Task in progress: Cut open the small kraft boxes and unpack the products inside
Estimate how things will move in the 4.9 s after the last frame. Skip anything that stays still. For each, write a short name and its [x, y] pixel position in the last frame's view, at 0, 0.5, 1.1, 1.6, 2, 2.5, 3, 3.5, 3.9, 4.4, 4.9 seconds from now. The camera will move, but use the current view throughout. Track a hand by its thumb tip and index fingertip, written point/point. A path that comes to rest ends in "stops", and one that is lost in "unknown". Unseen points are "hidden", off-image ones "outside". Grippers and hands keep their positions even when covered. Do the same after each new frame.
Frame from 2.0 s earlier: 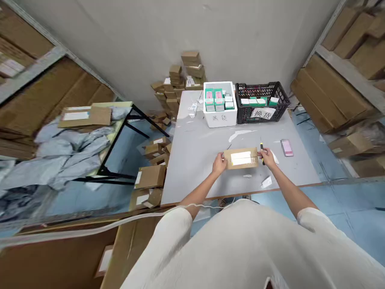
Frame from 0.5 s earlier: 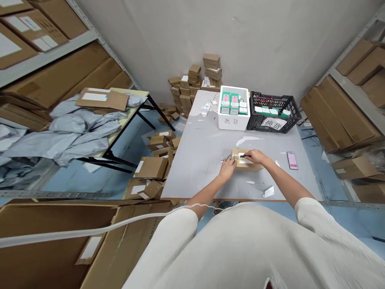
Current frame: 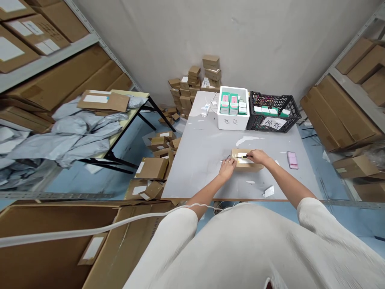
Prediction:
black and yellow utility knife: [246, 157] [270, 158] [269, 160] [262, 159] [266, 164] [271, 165] [268, 167] [266, 165] [270, 159] [249, 154] [257, 161]
left hand: [230, 169]/[237, 163] [234, 167]/[236, 162] [245, 167]/[246, 161] [242, 169]/[246, 162] [243, 170]/[246, 163] [243, 169]/[246, 160] [244, 159]/[247, 154] [242, 161]/[248, 152] [244, 161]/[248, 153] [237, 170]/[239, 161] [240, 160]/[240, 156]
right hand: [247, 157]/[247, 158] [270, 160]/[270, 161] [271, 161]/[270, 162] [267, 159]/[263, 159] [268, 165]/[267, 167] [270, 166]/[271, 167] [268, 169]/[266, 166] [266, 167]/[265, 163] [271, 163]/[271, 159] [250, 157]/[249, 155] [256, 165]/[257, 163]

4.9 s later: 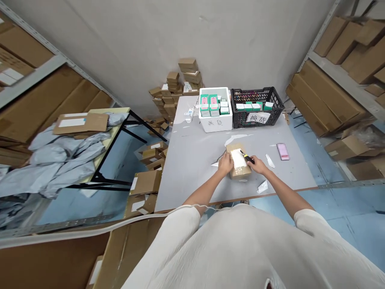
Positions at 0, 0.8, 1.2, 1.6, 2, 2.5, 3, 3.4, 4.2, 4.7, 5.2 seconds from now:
small kraft shipping box: [238, 161] [226, 163] [226, 164] [225, 165] [225, 165] [226, 163] [226, 163] [226, 164] [225, 166] [224, 166] [227, 164]
black and yellow utility knife: [248, 158] [245, 160] [247, 161] [248, 159] [249, 161] [255, 163] [250, 165] [250, 163] [260, 159] [259, 159] [251, 168]
left hand: [231, 160]/[231, 156] [234, 171]/[237, 158] [233, 172]/[237, 162] [231, 173]/[236, 163] [232, 173]/[236, 163] [231, 163]/[233, 154] [230, 161]/[233, 153] [229, 162]/[232, 154] [222, 170]/[222, 162] [220, 172]/[221, 164] [219, 168]/[210, 157]
right hand: [247, 163]/[248, 160] [241, 160]/[244, 160] [248, 162]/[250, 164] [252, 157]/[249, 158] [251, 161]/[249, 162] [255, 162]/[255, 163] [253, 166]/[248, 162] [253, 165]/[249, 160] [258, 166]/[260, 163] [256, 164]/[257, 161] [243, 163]/[244, 155]

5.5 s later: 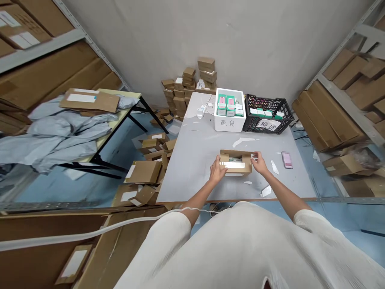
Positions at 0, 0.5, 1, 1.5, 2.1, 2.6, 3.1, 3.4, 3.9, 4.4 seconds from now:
green and white product carton: hidden hidden [233, 165] [233, 165] [233, 165] [233, 165] [229, 165] [224, 166] [225, 167] [229, 162]
left hand: [226, 168]/[219, 154] [224, 166]/[224, 163] [225, 175]/[234, 167] [221, 173]/[222, 159] [224, 175]/[226, 154] stops
right hand: [251, 159]/[252, 152] [246, 157]/[246, 152] [243, 160]/[244, 154] [239, 163]/[243, 156] [248, 162]/[248, 153] [255, 165]/[253, 160] [237, 165]/[235, 162] [227, 170]/[225, 167] [229, 175]/[226, 165] [234, 169]/[232, 160]

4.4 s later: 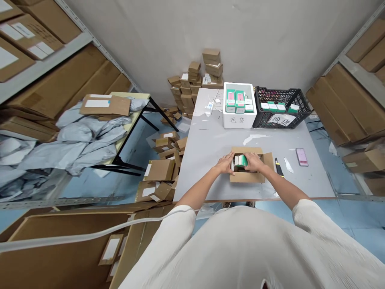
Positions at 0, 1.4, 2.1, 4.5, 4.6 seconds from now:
small kraft shipping box: [248, 165] [244, 164] [245, 163] [217, 137] [217, 137]
green and white product carton: [241, 161] [280, 156] [276, 164] stops
left hand: [236, 176]/[235, 152] [230, 174]/[230, 152] [227, 164]/[220, 151] [236, 161]/[235, 156] [248, 161]/[249, 156]
right hand: [246, 167]/[243, 157] [268, 162]/[274, 155] [265, 166]/[262, 161] [264, 148]/[262, 147] [273, 150]/[270, 148]

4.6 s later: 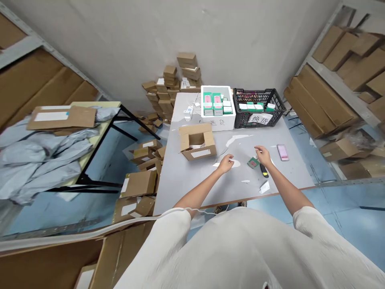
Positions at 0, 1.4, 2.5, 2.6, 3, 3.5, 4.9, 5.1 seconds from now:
green and white product carton: [253, 163] [242, 170] [233, 164] [233, 164] [231, 165] [234, 164] [231, 165] [231, 165]
right hand: [256, 150]/[253, 148] [243, 169]/[242, 168] [235, 164]/[234, 158] [236, 163]/[235, 158] [236, 162]/[236, 160] [240, 154]/[237, 152] [237, 164]/[232, 160] [236, 164]/[232, 159]

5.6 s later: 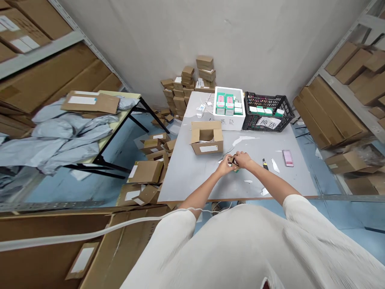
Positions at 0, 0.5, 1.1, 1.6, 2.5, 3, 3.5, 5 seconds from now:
green and white product carton: [234, 163] [237, 163] [242, 158] [243, 159] [247, 149] stops
pink bottle: hidden [238, 158] [243, 151] [249, 145] [240, 154] [236, 160] stops
left hand: [236, 168]/[233, 158] [236, 168]/[234, 158] [242, 160]/[239, 152] [240, 161]/[237, 152] [243, 163]/[238, 152] [236, 162]/[233, 156] [236, 160]/[236, 155] [238, 158]/[240, 161]
right hand: [236, 165]/[235, 158] [237, 165]/[238, 156] [247, 152]/[245, 139] [254, 144]/[254, 131] [244, 148]/[247, 139] [240, 161]/[235, 155] [242, 161]/[239, 158] [245, 161]/[243, 158]

